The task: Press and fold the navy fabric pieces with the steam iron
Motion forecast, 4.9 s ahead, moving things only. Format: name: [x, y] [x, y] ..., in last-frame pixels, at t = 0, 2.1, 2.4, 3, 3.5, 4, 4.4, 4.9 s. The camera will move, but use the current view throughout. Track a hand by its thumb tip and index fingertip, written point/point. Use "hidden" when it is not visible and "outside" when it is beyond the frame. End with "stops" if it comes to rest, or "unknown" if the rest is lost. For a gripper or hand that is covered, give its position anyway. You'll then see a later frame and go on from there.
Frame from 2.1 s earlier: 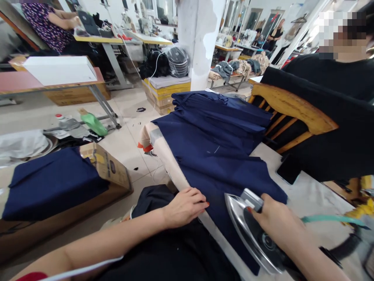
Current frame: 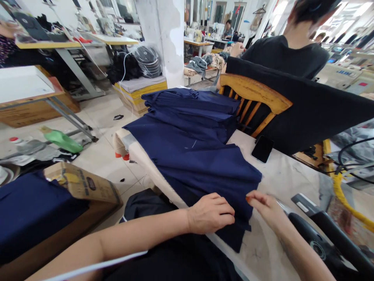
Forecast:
steam iron: [321, 246] [247, 211] [197, 195] [244, 247] [245, 246] [334, 263] stops
left hand: [229, 219]/[231, 221] [189, 175]/[193, 173] [172, 175]/[178, 173] [174, 174]/[179, 173] [175, 173]/[179, 173] [199, 201]/[205, 200] [213, 224]/[216, 223] [219, 227]/[219, 225]
right hand: [247, 196]/[247, 200] [233, 190]/[249, 194] [188, 176]/[204, 176] [261, 251]/[249, 247] [261, 254]/[250, 247] [282, 240]/[277, 230] [238, 242]/[240, 255] [240, 235]/[241, 240]

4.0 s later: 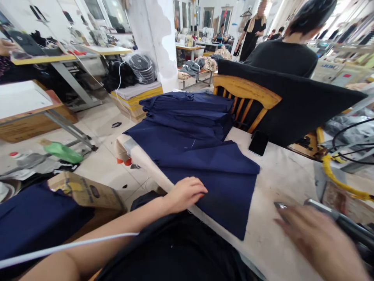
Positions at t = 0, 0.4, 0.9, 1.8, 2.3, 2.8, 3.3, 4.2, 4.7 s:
steam iron: [324, 234] [324, 234] [324, 234] [324, 234] [324, 234] [305, 234] [265, 218] [204, 199] [203, 198]
left hand: [202, 195]/[207, 194] [217, 216]/[220, 215] [222, 218]/[222, 216] [231, 208]/[239, 204] [240, 226]/[246, 214] [240, 230]/[244, 218] [198, 181]/[199, 183] [182, 189]/[180, 188] [164, 174]/[168, 172]
right hand: [281, 223]/[276, 215] [242, 230]/[245, 242] [243, 224]/[244, 228] [243, 198]/[252, 205] unknown

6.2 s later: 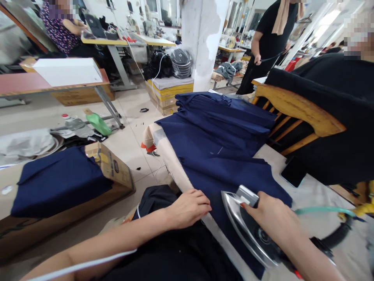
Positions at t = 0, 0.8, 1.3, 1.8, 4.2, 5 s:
steam iron: [254, 228] [301, 263] outside outside hidden [243, 230]
left hand: [208, 213]/[213, 212] [216, 208]/[217, 210] [239, 221]/[240, 220] [248, 222]/[251, 220] [234, 170]/[236, 168] [196, 175]/[204, 175]
right hand: [246, 201]/[259, 208] [295, 233]/[305, 244] [267, 227]/[262, 231] [267, 235]/[277, 246] unknown

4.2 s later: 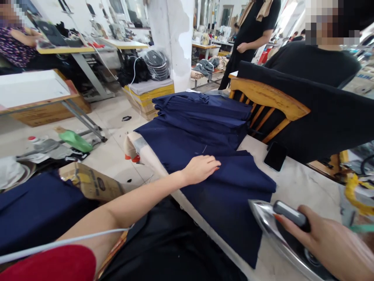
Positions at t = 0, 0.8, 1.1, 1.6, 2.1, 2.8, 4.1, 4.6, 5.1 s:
steam iron: hidden [228, 229] [260, 262] [266, 268] outside outside outside [302, 269] [263, 247]
left hand: [217, 169]/[219, 166] [182, 180]/[190, 178] [183, 179]/[190, 178] [182, 179]/[191, 178] [216, 214]/[221, 215] [234, 245]/[233, 239] [250, 252]/[258, 240] [252, 251]/[256, 232] [199, 199]/[197, 200]

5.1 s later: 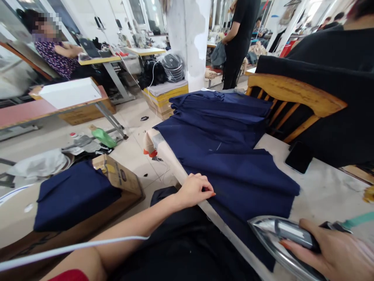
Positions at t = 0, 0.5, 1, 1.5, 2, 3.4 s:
steam iron: [283, 245] [242, 218] [228, 209] [230, 210] [232, 206] [371, 276]
left hand: [213, 193]/[211, 193] [210, 198]/[206, 197] [193, 174]/[195, 175] [190, 173]/[194, 173] [206, 204]/[211, 203] [227, 202]/[224, 202]

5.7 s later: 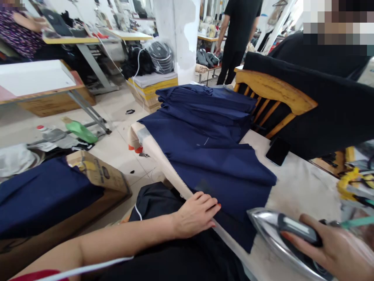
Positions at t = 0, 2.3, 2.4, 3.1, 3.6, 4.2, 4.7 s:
steam iron: hidden [275, 226] [240, 205] [232, 222] [276, 243] [348, 277] [348, 277]
left hand: [216, 226]/[222, 207] [220, 151]/[222, 148] [202, 161]/[206, 158] [186, 170]/[190, 169] [186, 169]/[190, 169] [223, 216]/[225, 217] [229, 230]/[230, 224]

